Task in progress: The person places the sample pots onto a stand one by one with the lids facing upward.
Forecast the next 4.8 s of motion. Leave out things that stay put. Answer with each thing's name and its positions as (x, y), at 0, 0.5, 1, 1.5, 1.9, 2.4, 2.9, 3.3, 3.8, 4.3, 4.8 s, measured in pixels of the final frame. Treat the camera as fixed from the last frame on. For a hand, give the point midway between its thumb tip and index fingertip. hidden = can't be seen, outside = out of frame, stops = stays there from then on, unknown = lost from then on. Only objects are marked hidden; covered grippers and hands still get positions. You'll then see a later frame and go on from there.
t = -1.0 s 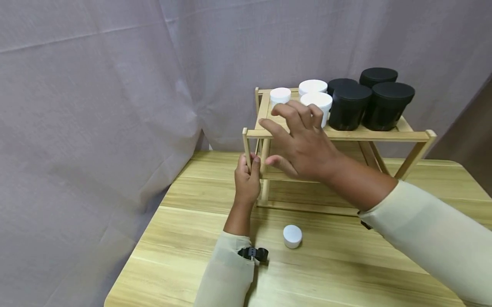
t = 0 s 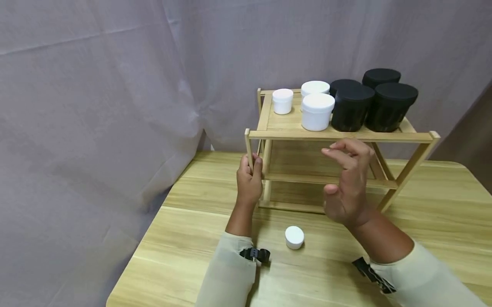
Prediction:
right hand: (335, 167) (339, 180) (327, 185) (306, 197) (303, 205) (297, 218) (298, 227) (299, 230) (301, 235) stops

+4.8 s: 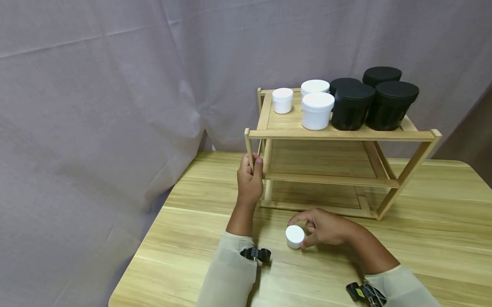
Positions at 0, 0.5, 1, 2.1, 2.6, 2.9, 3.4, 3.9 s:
small white sample pot: (295, 236) (295, 236) (297, 233) (295, 228) (296, 221) (296, 215) (300, 204) (297, 198)
right hand: (302, 236) (302, 237) (303, 235) (302, 229) (302, 223) (303, 216) (304, 205) (303, 198)

